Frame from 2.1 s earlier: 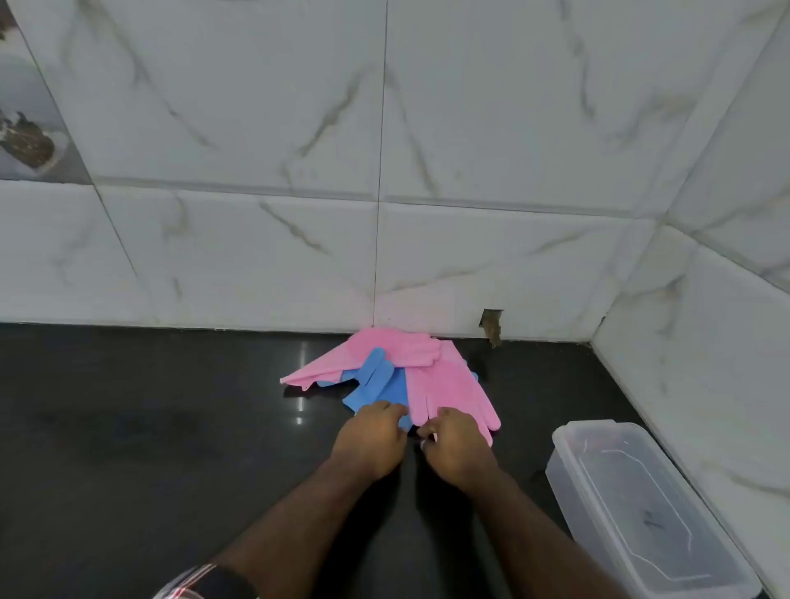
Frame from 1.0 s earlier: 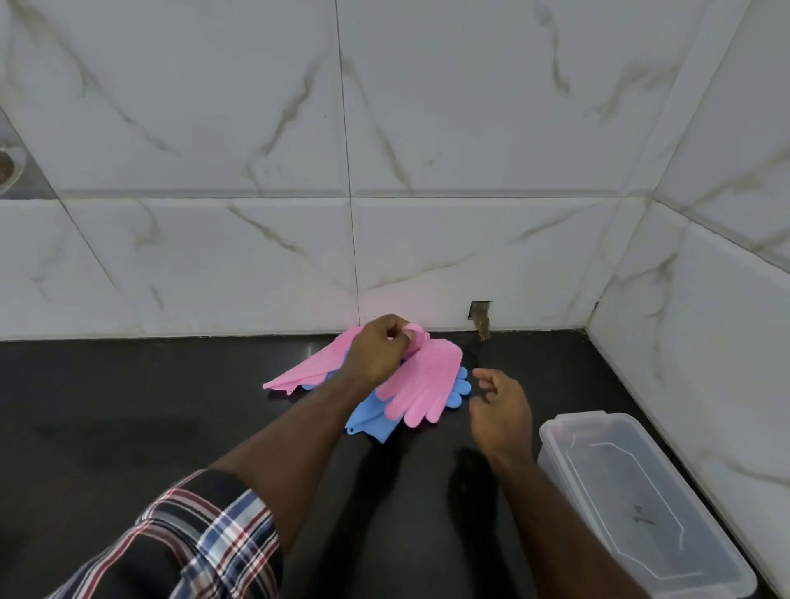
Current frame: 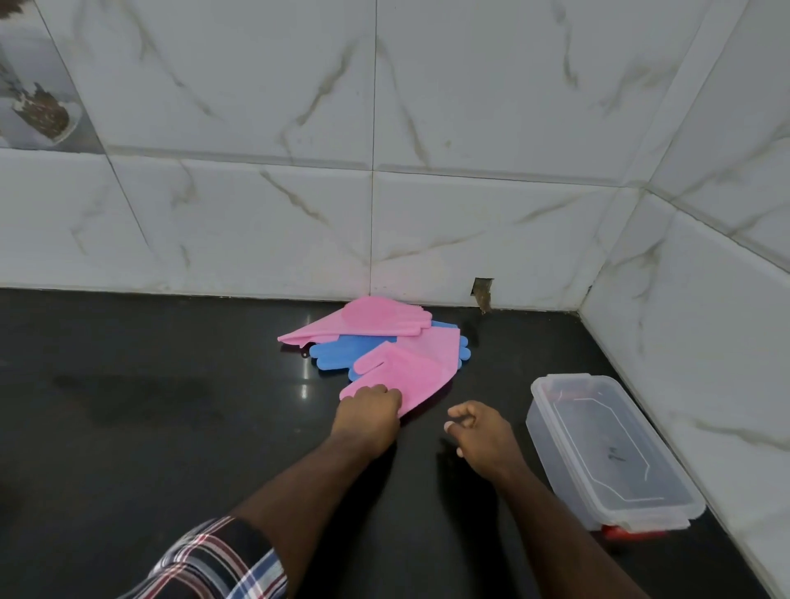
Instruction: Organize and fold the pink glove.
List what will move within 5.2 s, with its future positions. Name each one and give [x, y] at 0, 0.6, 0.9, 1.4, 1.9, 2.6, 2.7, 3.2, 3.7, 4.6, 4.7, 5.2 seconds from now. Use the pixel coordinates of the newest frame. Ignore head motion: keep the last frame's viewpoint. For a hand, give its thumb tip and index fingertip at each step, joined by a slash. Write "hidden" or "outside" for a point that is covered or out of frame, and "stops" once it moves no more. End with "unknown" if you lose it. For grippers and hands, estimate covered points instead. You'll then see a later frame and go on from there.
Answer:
pink rubber glove: [407, 368] [393, 383] [387, 385] [373, 400] [368, 414] [370, 453] [370, 453] [363, 497] [371, 505] stops
pink rubber glove: [364, 319] [364, 319] [364, 319] [364, 319] [364, 319] [364, 319] [364, 319] [364, 319] [364, 319] [364, 319] [364, 319] [393, 299]
left hand: [389, 412]/[391, 405] [355, 427]/[355, 408] [352, 434]/[354, 426] [306, 424]/[320, 421] [312, 444]/[319, 444] [316, 466]/[322, 450] [326, 487]/[322, 471] [314, 523]/[305, 532] [340, 422]/[343, 397] [366, 358]/[376, 336] [366, 356]/[375, 340] [369, 311]/[384, 308]
right hand: [447, 423]/[449, 416] [433, 419]/[430, 393] [435, 418]/[422, 388] [431, 421]/[424, 421] [430, 438]/[422, 434] [408, 485]/[403, 471] [391, 498]/[383, 480] [388, 523]/[383, 522] [382, 436]/[384, 416] [395, 360]/[396, 346] [394, 361]/[397, 343] [388, 360]/[397, 342]

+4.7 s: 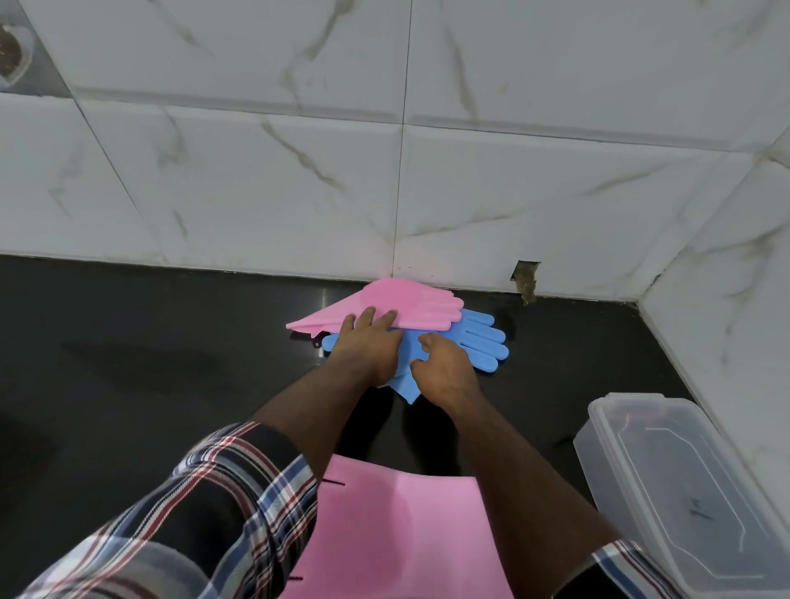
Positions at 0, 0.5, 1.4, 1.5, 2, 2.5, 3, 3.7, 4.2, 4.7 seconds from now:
pink rubber glove: [385, 303] [420, 290] [426, 362] [436, 368] [384, 397] [387, 414] [388, 423] [391, 483] [387, 456] [374, 513]
left hand: [386, 351]/[397, 331] [392, 302]/[410, 297] [393, 409]/[391, 403] [391, 397]/[389, 398] [319, 350]/[321, 371] [325, 461]/[324, 439] [312, 433]/[311, 439] [337, 577]/[344, 501] [311, 496]/[324, 472] [268, 508]/[276, 487]
right hand: [419, 361]/[424, 339] [413, 360]/[424, 336] [468, 366]/[475, 366] [479, 366]/[488, 365] [397, 423]/[404, 391] [445, 470]/[451, 426] [493, 420]/[481, 409] [455, 546]/[436, 502] [448, 489]/[442, 475] [440, 541]/[436, 508]

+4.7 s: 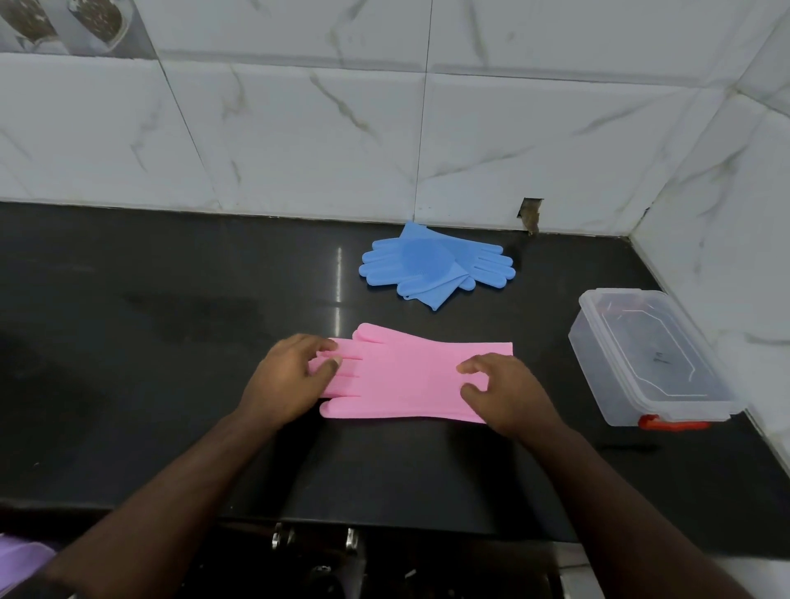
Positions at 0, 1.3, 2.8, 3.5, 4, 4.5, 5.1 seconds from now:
left hand: [334, 359]/[337, 351] [318, 341]/[316, 350] [399, 401]/[402, 396] [363, 355]/[368, 358] [315, 348]/[315, 354] [310, 331]/[312, 340] [312, 325]/[314, 334]
right hand: [462, 384]/[458, 367] [393, 329]/[398, 330] [499, 338]/[499, 341] [502, 358]/[511, 347] [497, 368]/[493, 354] [500, 375]/[493, 358] [501, 381]/[495, 367]

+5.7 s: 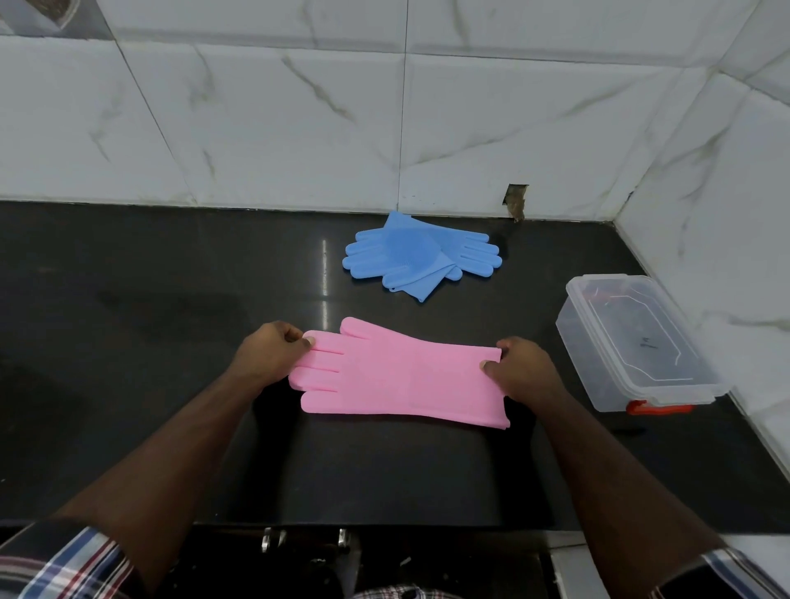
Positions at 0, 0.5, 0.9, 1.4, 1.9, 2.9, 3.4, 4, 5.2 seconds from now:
pink rubber glove: hidden hidden hidden hidden [410, 360] [356, 349] [334, 367] [336, 354] [333, 366]
pink rubber glove: [397, 375] [408, 370] [410, 370] [414, 367] [397, 355] [343, 347] [341, 397] [297, 373] [304, 375]
left hand: [308, 337]/[303, 343] [396, 359]/[392, 322] [397, 373]/[383, 329] [416, 390]/[409, 335] [415, 388]/[407, 333] [390, 389]/[384, 333] [340, 363]/[350, 331] [289, 338]/[300, 350] [290, 348]/[299, 346]
right hand: [486, 364]/[500, 346] [486, 342]/[493, 313] [475, 378]/[474, 345] [477, 379]/[474, 326] [435, 362]/[423, 301] [364, 358]/[363, 300] [344, 368]/[350, 309] [304, 386]/[308, 332] [353, 364]/[344, 335]

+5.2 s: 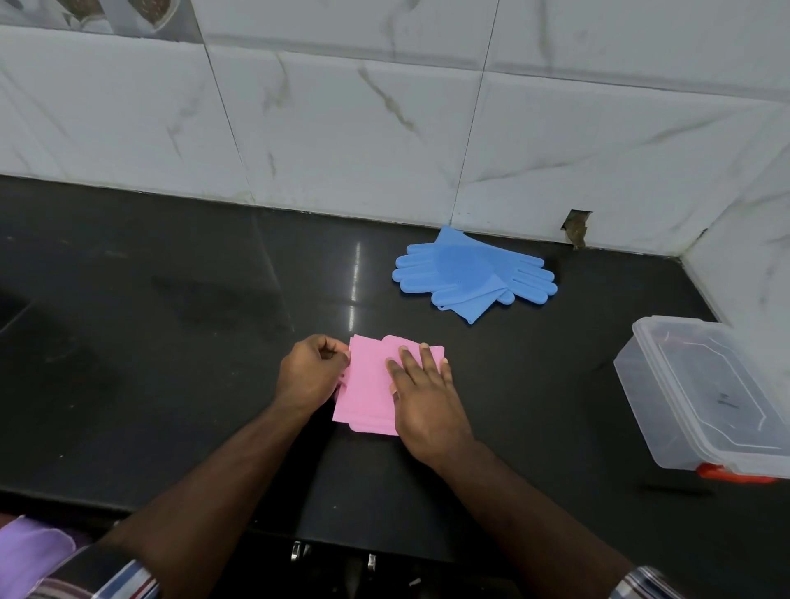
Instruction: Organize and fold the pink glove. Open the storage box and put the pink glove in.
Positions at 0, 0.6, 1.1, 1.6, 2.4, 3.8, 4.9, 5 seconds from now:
pink rubber glove: [385, 385] [411, 387] stops
clear plastic box with red latches: [700, 408] [700, 408] [700, 408] [700, 408] [701, 416] [547, 382] [570, 386] [570, 386]
clear plastic lid: [721, 392] [721, 392] [721, 392] [721, 392] [726, 389] [545, 365] [604, 334] [643, 324]
left hand: [338, 358]/[347, 357] [406, 373]/[396, 340] [409, 381]/[395, 337] [414, 376]/[399, 326] [625, 385]/[605, 333] [514, 326]/[513, 316] [550, 284]/[559, 273] [590, 269]/[589, 260]
right hand: [400, 383]/[392, 350] [434, 375]/[425, 349] [429, 383]/[430, 352] [433, 380]/[434, 345] [679, 361]/[694, 326] [584, 319]/[573, 321] [658, 267]/[647, 261] [717, 238]/[712, 225]

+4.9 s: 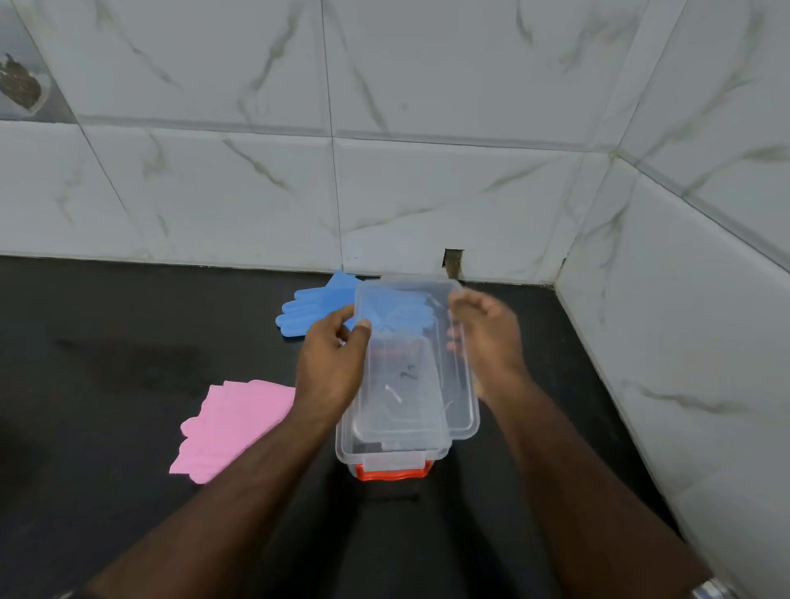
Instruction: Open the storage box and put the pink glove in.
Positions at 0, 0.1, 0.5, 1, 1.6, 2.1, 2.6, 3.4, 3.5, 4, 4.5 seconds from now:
pink rubber glove: [237, 425] [237, 425] [237, 425] [237, 425] [237, 425] [237, 425] [237, 425] [220, 416] [217, 412] [232, 376] [260, 381]
pink rubber glove: [194, 432] [194, 432] [194, 432] [194, 432] [194, 432] [194, 432] [194, 432] [197, 425] [198, 421] [247, 398] [269, 403]
clear plastic box with red latches: [393, 414] [393, 414] [393, 414] [393, 414] [393, 410] [434, 405] [444, 402] stops
clear plastic lid: [415, 362] [439, 349] [508, 344] [489, 394] [504, 409] stops
left hand: [361, 319]/[370, 309] [387, 304]/[387, 295] [470, 335]/[469, 329] [448, 371]/[467, 366] [354, 362]/[364, 353] [381, 371]/[386, 364] [294, 407]/[300, 392] [278, 473]/[280, 420] [265, 451]/[276, 418] [219, 334]/[236, 349] [246, 353]/[260, 359]
right hand: [455, 297]/[450, 292] [483, 269]/[486, 258] [537, 351]/[534, 338] [518, 464]/[516, 451] [435, 380]/[441, 378] [472, 386]/[475, 372] [315, 397]/[296, 387] [297, 423]/[286, 410] [300, 420]/[288, 408] [283, 324]/[303, 314] [293, 369]/[310, 340]

